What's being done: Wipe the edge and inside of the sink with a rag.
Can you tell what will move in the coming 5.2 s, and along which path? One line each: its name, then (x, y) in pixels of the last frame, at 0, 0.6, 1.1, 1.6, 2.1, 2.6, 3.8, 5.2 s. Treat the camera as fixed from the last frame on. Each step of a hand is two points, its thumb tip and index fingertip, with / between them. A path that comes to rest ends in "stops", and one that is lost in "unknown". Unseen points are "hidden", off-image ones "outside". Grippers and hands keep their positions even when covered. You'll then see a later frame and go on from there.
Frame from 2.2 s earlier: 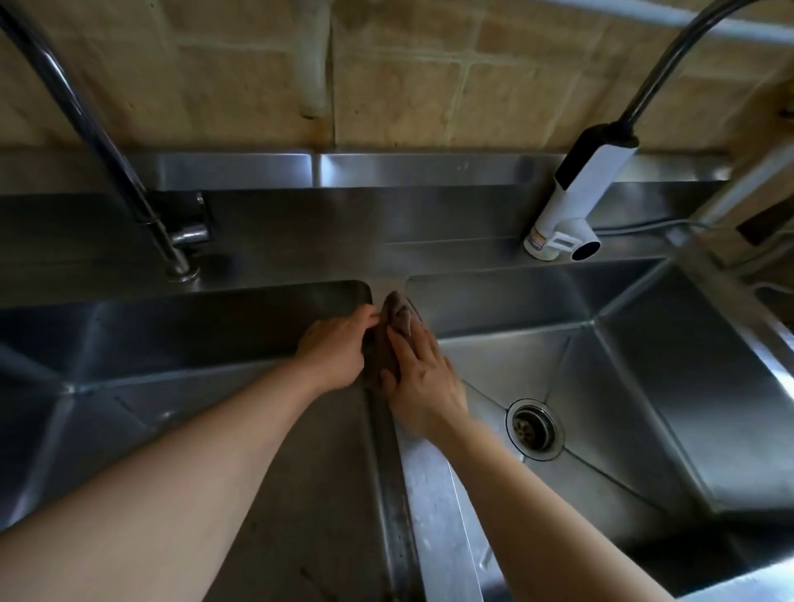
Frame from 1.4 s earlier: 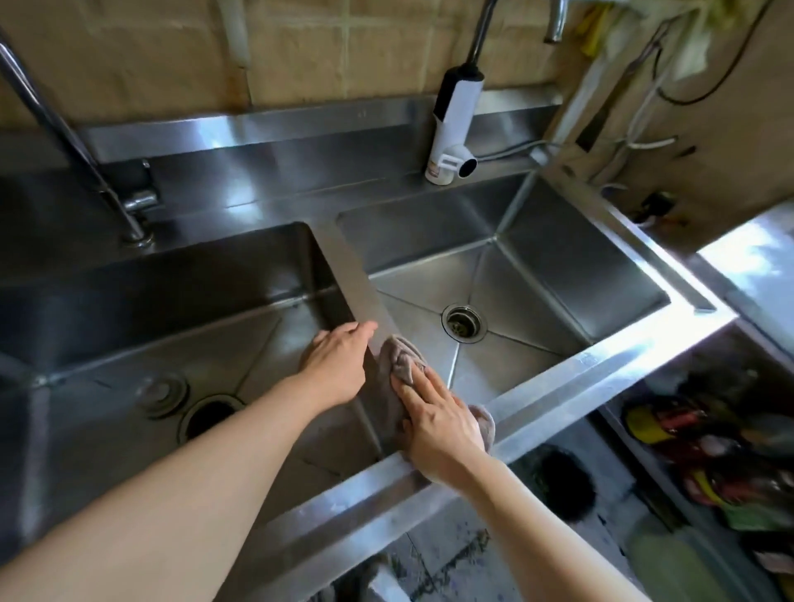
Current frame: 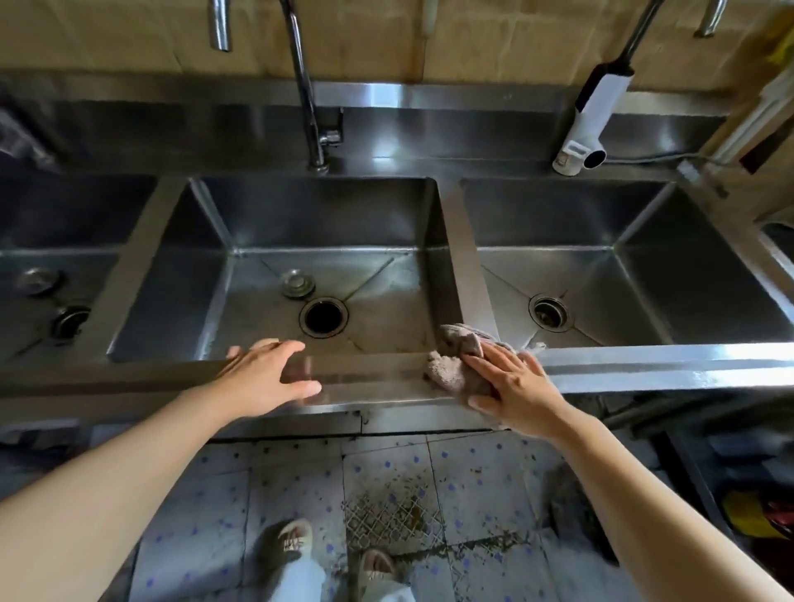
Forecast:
gray-brown cleaning rag: (466, 362) (325, 371) (367, 371) (168, 381) (49, 380) (112, 294) (274, 181) (203, 97)
left hand: (321, 382)/(304, 341) (281, 418)/(276, 338) (161, 423)/(163, 359) (72, 432)/(58, 344) (21, 425)/(45, 352) (68, 297)/(62, 263) (172, 193)/(174, 164) (124, 183)/(136, 161)
right hand: (464, 396)/(460, 348) (317, 406)/(310, 361) (368, 419)/(361, 368) (159, 414)/(167, 375) (8, 420)/(50, 368) (100, 294)/(109, 260) (267, 177)/(272, 158) (188, 115)/(187, 80)

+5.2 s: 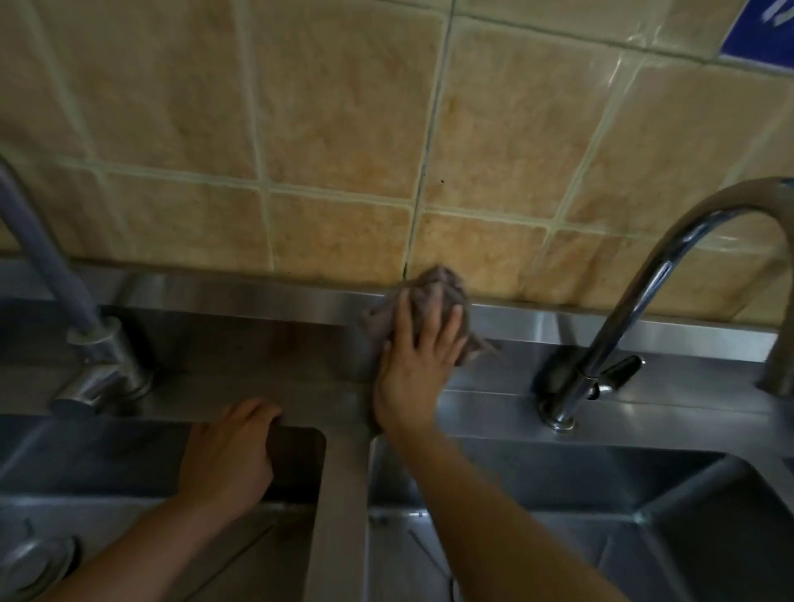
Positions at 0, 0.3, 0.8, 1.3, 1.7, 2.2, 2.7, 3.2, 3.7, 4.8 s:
gray-brown cleaning rag: (424, 318) (412, 319) (407, 358) (507, 373) (329, 360) (388, 309) (286, 319) (224, 346) (228, 353) (372, 371)
left hand: (264, 439)/(285, 395) (260, 440)/(283, 396) (244, 445)/(277, 400) (216, 451)/(243, 396) (159, 463)/(186, 403) (136, 455)/(157, 389) (95, 467)/(114, 404) (125, 464)/(137, 402) (138, 459)/(163, 413) (293, 436)/(312, 407)
right hand: (390, 339)/(407, 295) (397, 346)/(407, 301) (371, 349)/(436, 360) (501, 364)/(550, 375) (313, 350)/(348, 360) (363, 345)/(372, 297) (286, 368)/(251, 321) (213, 381)/(164, 362) (219, 382)/(175, 369) (358, 397)/(327, 380)

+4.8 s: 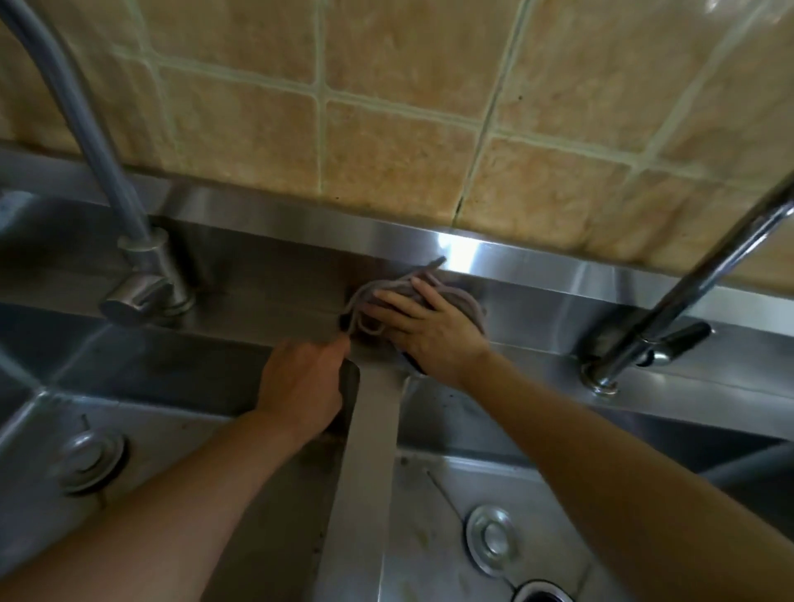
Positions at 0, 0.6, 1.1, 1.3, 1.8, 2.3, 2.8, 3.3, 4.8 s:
gray-brown cleaning rag: (413, 314) (577, 365) (488, 357) (485, 353) (530, 422) (398, 443) (393, 488) (371, 544) outside
left hand: (330, 367)/(350, 341) (350, 379)/(360, 346) (393, 396)/(401, 354) (396, 398)/(401, 352) (375, 458)/(384, 407) (369, 471)/(377, 423) (368, 474)/(375, 423) (364, 471)/(374, 419) outside/(356, 538)
right hand: (397, 338)/(366, 318) (554, 379)/(544, 348) (470, 378)/(471, 336) (478, 382)/(472, 336) (538, 444)/(523, 407) (395, 439)/(386, 411) (386, 482)/(382, 438) (374, 529)/(370, 506) outside

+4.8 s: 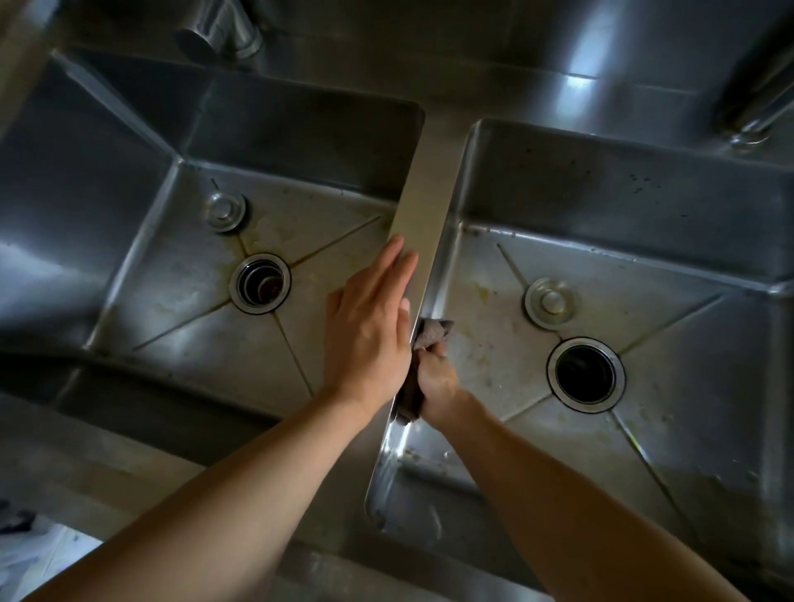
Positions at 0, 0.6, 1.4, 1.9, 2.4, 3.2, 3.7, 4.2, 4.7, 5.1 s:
gray-brown cleaning rag: (419, 360) (410, 407) (396, 451) (406, 457) (406, 482) (466, 499) (544, 550) (542, 509) (640, 563) (692, 580)
left hand: (400, 299)/(409, 253) (367, 382)/(386, 334) (337, 418)/(357, 368) (340, 429)/(353, 372) (345, 430)/(358, 371) (404, 458)/(388, 395) (443, 466)/(415, 401) (479, 465)/(461, 424) (599, 511)/(572, 470) (592, 508)/(565, 483)
right hand: (415, 356)/(413, 340) (409, 408)/(397, 376) (388, 465)/(370, 451) (401, 453)/(391, 431) (392, 492)/(375, 504) (459, 496)/(438, 486) (545, 549)/(544, 574) (542, 516)/(530, 502) (635, 564)/(646, 591) (693, 586)/outside

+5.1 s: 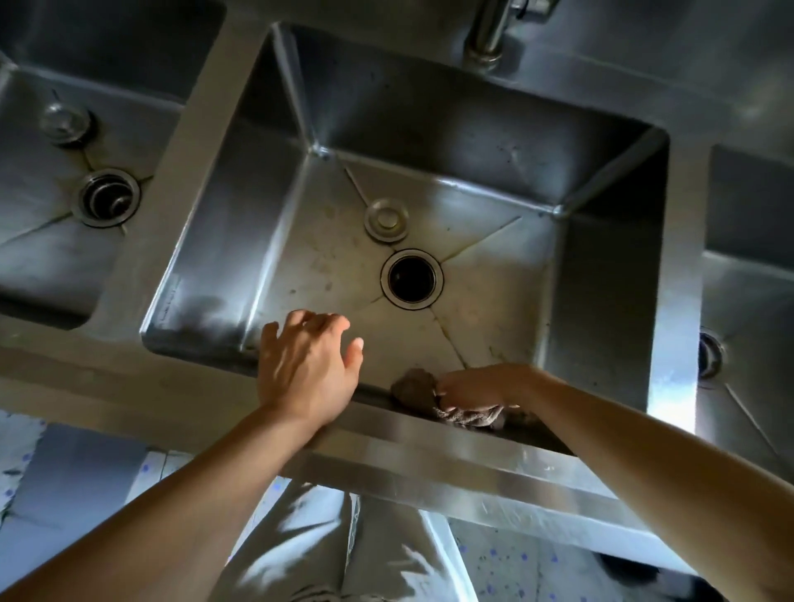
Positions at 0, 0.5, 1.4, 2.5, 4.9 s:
gray-brown cleaning rag: (444, 400) (475, 408) (518, 415) (600, 326) hidden
left hand: (356, 338)/(344, 326) (424, 357)/(418, 349) (496, 383)/(489, 395) (544, 328)/(549, 320) unknown
right hand: (448, 407)/(458, 412) (480, 409)/(474, 424) (525, 416)/(527, 420) (622, 343)/(630, 318) (685, 287)/(700, 254)

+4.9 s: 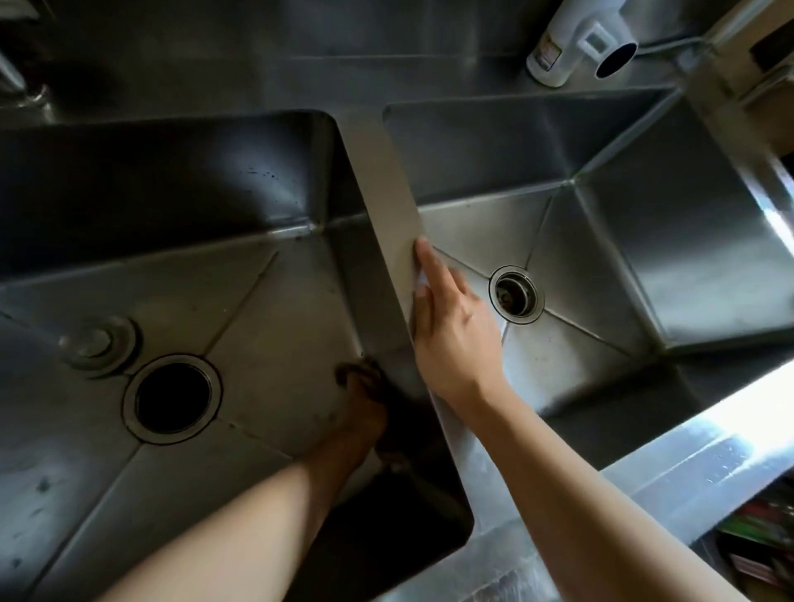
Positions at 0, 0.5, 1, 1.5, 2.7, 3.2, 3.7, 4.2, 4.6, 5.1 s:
gray-brown cleaning rag: hidden (381, 321) (357, 306) (345, 258) (327, 251) (340, 263) (216, 261) (285, 144) (102, 153) (227, 93)
right hand: (418, 285)/(417, 238) (416, 241)/(408, 196) (391, 233)/(389, 187) (392, 243)/(387, 184) (359, 158)/(362, 121) (371, 171)/(371, 145) (215, 270)/(221, 229) (270, 134)/(327, 121) (80, 177)/(106, 135) (197, 97)/(202, 57)

